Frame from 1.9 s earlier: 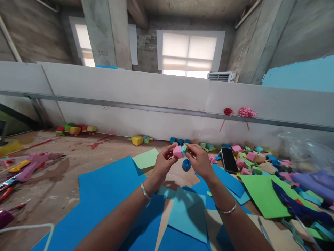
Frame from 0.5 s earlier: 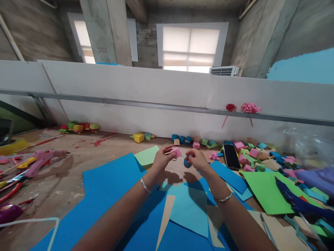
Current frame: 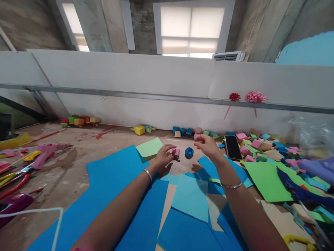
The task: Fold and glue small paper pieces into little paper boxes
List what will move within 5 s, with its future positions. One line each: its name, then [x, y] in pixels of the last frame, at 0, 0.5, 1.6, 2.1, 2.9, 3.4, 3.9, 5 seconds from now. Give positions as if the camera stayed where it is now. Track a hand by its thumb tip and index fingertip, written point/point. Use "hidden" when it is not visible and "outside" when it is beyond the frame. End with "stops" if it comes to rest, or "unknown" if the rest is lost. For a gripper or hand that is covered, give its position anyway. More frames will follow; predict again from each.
small pink paper box: [176, 152] [177, 150] [181, 149] [179, 146] [180, 146] [182, 148] [186, 146] [184, 149]
left hand: [174, 157]/[177, 149] [183, 158]/[177, 143] [183, 155]/[184, 145] [176, 152]/[179, 141] [177, 152]/[179, 141] [177, 150]/[179, 148] [184, 154]/[183, 147] [182, 151]/[181, 153]
right hand: [195, 144]/[194, 142] [185, 147]/[187, 147] [185, 153]/[183, 144] [181, 153]/[179, 142] [182, 153]/[180, 144] [183, 151]/[183, 148] [185, 144]/[183, 144] [184, 148]/[182, 149]

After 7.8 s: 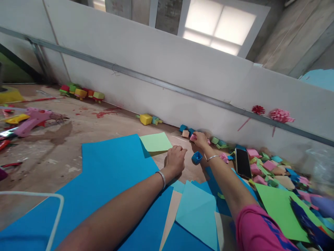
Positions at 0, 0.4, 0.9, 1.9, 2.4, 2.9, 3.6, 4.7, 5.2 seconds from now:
small pink paper box: [193, 138] [187, 139] [185, 139] [193, 136] stops
light blue paper square: [197, 212] [197, 212] [197, 212] [197, 212] [197, 212] [197, 212] [197, 212] [202, 206] [201, 206]
left hand: [183, 158]/[187, 152] [183, 156]/[184, 144] [182, 157]/[182, 145] [183, 158]/[182, 150] [180, 155]/[180, 148] [184, 155]/[184, 151] [186, 212]/[192, 201] [189, 235]/[196, 218] [190, 238]/[196, 219]
right hand: [192, 137]/[193, 134] [186, 139]/[185, 136] [185, 140]/[183, 137] [192, 135]/[194, 132] [216, 140]/[215, 138] unknown

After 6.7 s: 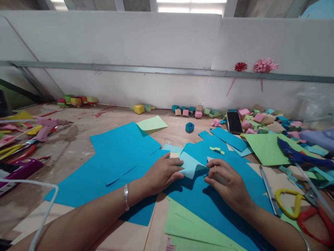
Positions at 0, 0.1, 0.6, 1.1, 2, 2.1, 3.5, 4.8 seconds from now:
light blue paper square: [190, 165] [187, 163] [191, 173] [192, 174] [193, 174] [194, 181] [193, 181] [189, 194]
left hand: [184, 176]/[186, 171] [183, 173]/[186, 168] [175, 154]/[165, 172] [185, 173]/[181, 171] [183, 167]/[180, 165] [181, 166]/[181, 168] [194, 193]/[194, 189] [187, 181]/[183, 192]
right hand: [208, 176]/[209, 179] [209, 175]/[204, 168] [210, 171]/[206, 164] [208, 172]/[207, 165] [213, 178]/[200, 173] [214, 182]/[201, 178] [207, 184]/[210, 191] [203, 193]/[212, 202]

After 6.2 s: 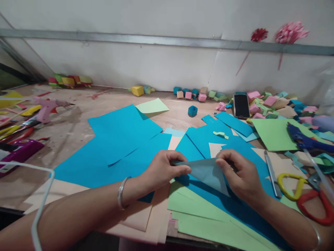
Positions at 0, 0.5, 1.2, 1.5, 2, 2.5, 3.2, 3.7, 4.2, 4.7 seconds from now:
light blue paper square: [210, 174] [209, 169] [212, 167] [214, 167] [202, 203] [218, 178] [207, 205] [208, 189] [196, 165] [197, 159]
left hand: [192, 171]/[187, 170] [192, 167]/[184, 165] [189, 160]/[185, 162] [188, 159]/[184, 164] [205, 201]/[187, 204] [197, 179]/[189, 193] [203, 177]/[192, 179] [213, 169]/[194, 172] [202, 152]/[190, 157] [199, 147]/[190, 153]
right hand: [218, 159]/[220, 166] [222, 156]/[222, 160] [226, 155]/[225, 157] [227, 154]/[227, 157] [202, 182]/[207, 189] [220, 156]/[223, 162] [207, 175]/[211, 180] [206, 170]/[216, 176] [212, 166]/[223, 177] [212, 159]/[226, 174]

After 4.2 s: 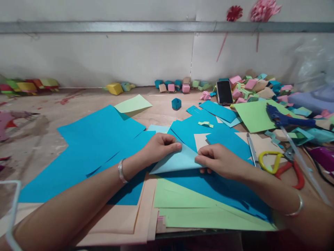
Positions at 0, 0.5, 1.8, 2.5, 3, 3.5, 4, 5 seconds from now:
light blue paper square: [180, 160] [181, 155] [180, 157] [184, 156] [188, 156] [180, 159] [179, 158] [184, 156]
left hand: [184, 147]/[174, 153] [181, 142]/[174, 149] [180, 146]/[177, 149] [183, 153]/[182, 152] [181, 151]/[183, 149] [180, 152]/[186, 150] [176, 160]/[187, 155] [177, 156]/[186, 156]
right hand: [196, 159]/[207, 168] [195, 152]/[210, 164] [196, 156]/[194, 159] [187, 169]/[186, 160] [205, 163]/[209, 170] [202, 166]/[197, 165] [203, 170]/[189, 164] [163, 180]/[161, 177]

